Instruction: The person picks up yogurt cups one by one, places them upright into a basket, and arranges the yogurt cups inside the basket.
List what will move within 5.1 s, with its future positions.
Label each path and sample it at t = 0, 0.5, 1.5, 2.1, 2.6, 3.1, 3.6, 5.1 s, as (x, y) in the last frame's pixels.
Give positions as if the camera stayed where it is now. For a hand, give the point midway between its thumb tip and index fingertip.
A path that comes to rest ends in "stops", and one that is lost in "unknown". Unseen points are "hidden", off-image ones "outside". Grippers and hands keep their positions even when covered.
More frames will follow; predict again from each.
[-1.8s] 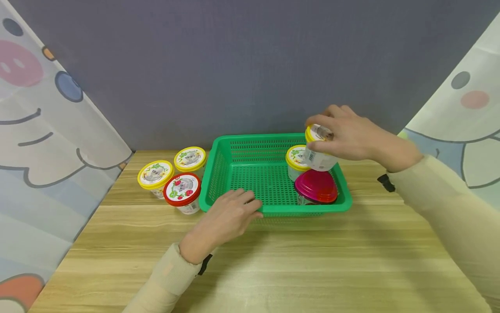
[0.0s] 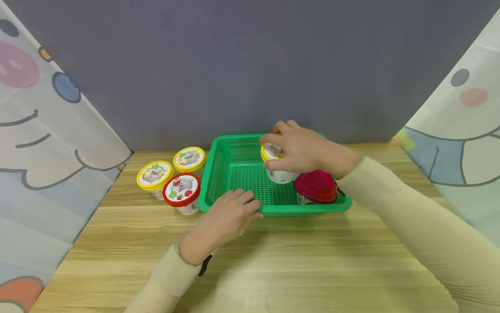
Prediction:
yogurt cup with yellow lid: (279, 162) (275, 171) (271, 179) (270, 184) (272, 186) (272, 188) stops
right hand: (263, 156) (258, 167) (255, 180) (253, 184) (255, 189) (256, 192) (257, 191) (267, 168)

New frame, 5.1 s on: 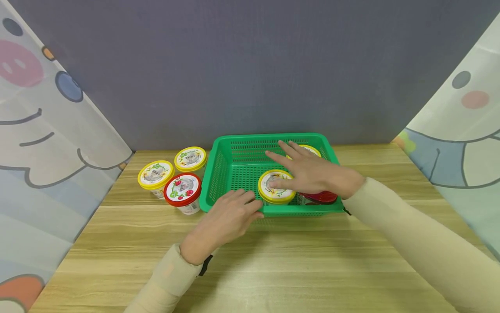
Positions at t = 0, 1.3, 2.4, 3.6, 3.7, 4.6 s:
left hand: (259, 218) (259, 218) (259, 218) (258, 218) (258, 218) (255, 208)
right hand: (268, 169) (305, 190) (313, 214) (317, 216) stops

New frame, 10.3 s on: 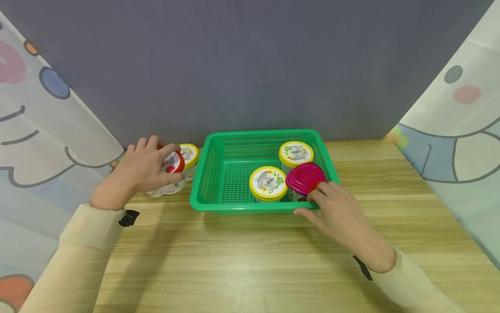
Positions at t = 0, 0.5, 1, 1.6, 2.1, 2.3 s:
yogurt cup with red-rimmed lid: (167, 170) (174, 158) (184, 147) (207, 140) (227, 137) (234, 137)
left hand: (176, 163) (182, 147) (194, 137) (217, 129) (239, 127) (248, 126)

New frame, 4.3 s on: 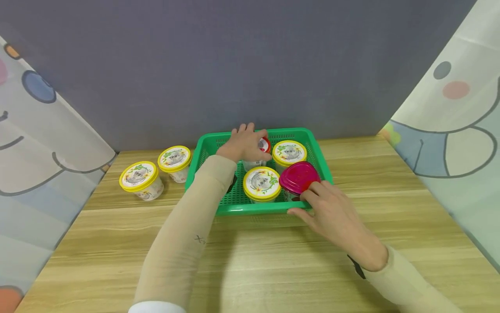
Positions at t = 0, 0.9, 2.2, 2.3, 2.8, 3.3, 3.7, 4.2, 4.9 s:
left hand: (269, 146) (271, 154) (271, 141) (269, 142) (253, 136) (218, 127) (198, 132) (184, 136) (184, 151)

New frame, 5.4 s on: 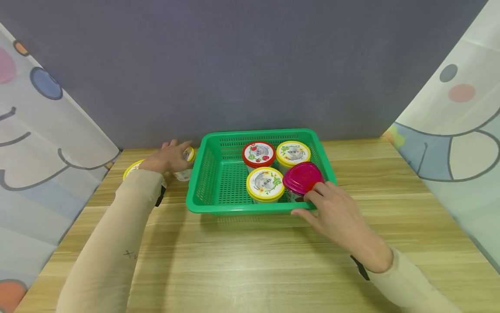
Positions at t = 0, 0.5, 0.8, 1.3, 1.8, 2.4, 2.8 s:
yogurt cup with yellow lid: (180, 162) (180, 162) (180, 162) (179, 161) (176, 154) (175, 141) (180, 136)
left hand: (189, 152) (190, 154) (190, 154) (187, 152) (183, 144) (185, 130) (189, 123)

